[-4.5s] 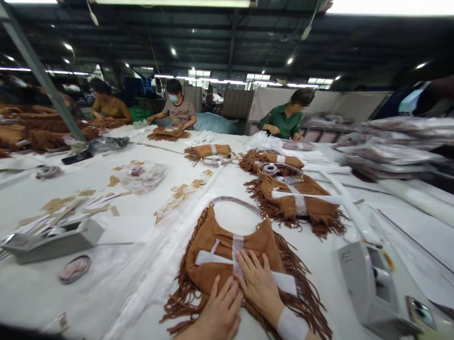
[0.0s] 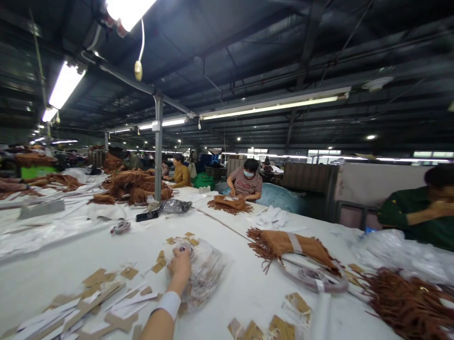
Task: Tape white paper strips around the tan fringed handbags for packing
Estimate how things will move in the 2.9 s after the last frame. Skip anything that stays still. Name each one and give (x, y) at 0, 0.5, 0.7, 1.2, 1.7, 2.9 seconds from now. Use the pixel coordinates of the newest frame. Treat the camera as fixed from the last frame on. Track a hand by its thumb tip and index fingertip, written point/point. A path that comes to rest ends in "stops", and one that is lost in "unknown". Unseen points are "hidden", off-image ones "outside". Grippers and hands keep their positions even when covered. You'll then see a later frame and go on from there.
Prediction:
coiled wrapped strap: (183, 249) outside outside hidden hidden outside
left hand: (187, 256)/(188, 253) (227, 292)/(241, 318) outside unknown

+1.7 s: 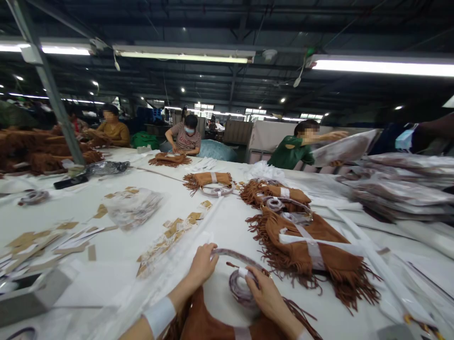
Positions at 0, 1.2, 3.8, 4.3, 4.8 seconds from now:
tan fringed handbag: (231, 331) (202, 279) (200, 262) (200, 262) (202, 281)
coiled wrapped strap: (243, 286) (235, 255) hidden (235, 258) (234, 258)
white and brown paper strip: hidden hidden (200, 224) (216, 231) (233, 246)
left hand: (219, 258)/(220, 251) (228, 245)/(226, 251) (203, 217)/(201, 220) (219, 220)/(216, 227) (234, 249)/(233, 241)
right hand: (247, 274)/(242, 268) (237, 252)/(234, 242) unknown

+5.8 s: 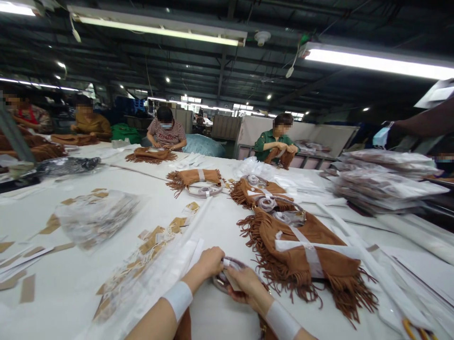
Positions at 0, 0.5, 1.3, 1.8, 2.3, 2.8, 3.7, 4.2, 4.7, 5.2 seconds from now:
tan fringed handbag: (184, 329) (185, 325) (188, 307) stops
white and brown paper strip: (233, 279) (227, 263) (223, 256) (226, 254) (227, 249) stops
left hand: (220, 263)/(221, 262) (220, 264)/(221, 255) (217, 256)/(214, 259) (220, 244)/(217, 245) (223, 249)/(224, 248) (224, 259)/(226, 243) (228, 245)/(225, 250) (224, 262)/(227, 250) stops
right hand: (227, 266)/(228, 274) (223, 264)/(226, 267) (229, 263)/(228, 263) (228, 257)/(230, 263) (228, 253)/(232, 260) (228, 250)/(230, 256) (229, 261)/(222, 252) (230, 259)/(230, 244) (230, 252)/(230, 259) (230, 251)/(232, 259)

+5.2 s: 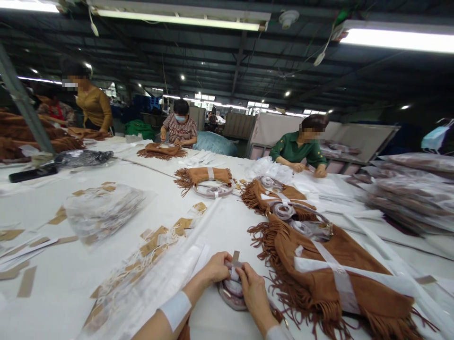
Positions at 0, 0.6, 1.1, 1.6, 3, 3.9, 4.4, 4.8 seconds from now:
white and brown paper strip: (235, 264) (235, 266) (236, 264) (233, 259) (234, 266) (236, 261) (234, 269) (235, 274)
left hand: (227, 278)/(233, 263) (230, 278)/(235, 267) (231, 270)/(232, 266) (230, 264)/(231, 266) (231, 252)/(232, 255) (233, 255)/(233, 259) (236, 274)/(235, 266) (227, 273)/(232, 271)
right hand: (239, 267)/(240, 276) (238, 264)/(239, 273) (239, 263)/(238, 260) unknown

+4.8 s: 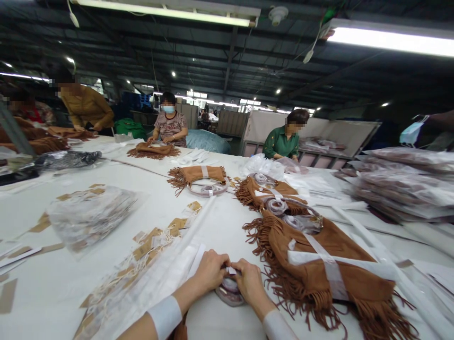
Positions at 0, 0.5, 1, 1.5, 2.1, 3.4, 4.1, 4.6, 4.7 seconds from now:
tan fringed handbag: (179, 331) (179, 331) (179, 331) (179, 331) (179, 331) hidden outside outside outside
coiled wrapped strap: (230, 287) (228, 286) (231, 288) (231, 286) (232, 286) hidden (218, 291) (232, 291) (233, 293)
white and brown paper strip: (231, 270) (227, 267) (228, 274) (229, 267) (230, 267) hidden (217, 274) (227, 273) (227, 274)

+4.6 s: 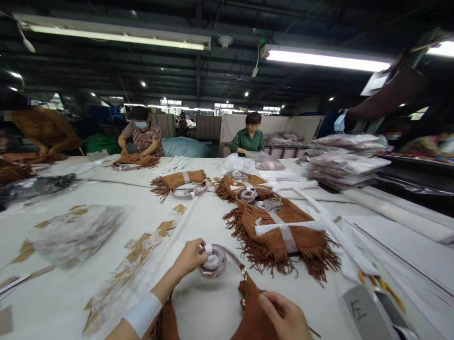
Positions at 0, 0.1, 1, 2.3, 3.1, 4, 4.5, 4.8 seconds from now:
tan fringed handbag: (252, 323) (248, 322) (246, 298) (163, 318) (162, 312) outside outside outside
coiled wrapped strap: (213, 261) (214, 261) (210, 266) (208, 265) (209, 267) (206, 264) (205, 262) (203, 266)
white and brown paper strip: (208, 249) (208, 249) (209, 251) (207, 247) (200, 248) (203, 252) (201, 253) (201, 256)
left hand: (203, 255)/(206, 248) (204, 255)/(207, 249) (205, 258)/(207, 251) (204, 249)/(203, 249) (204, 249)/(205, 252) (208, 255)/(204, 252) (200, 261)/(197, 256) outside

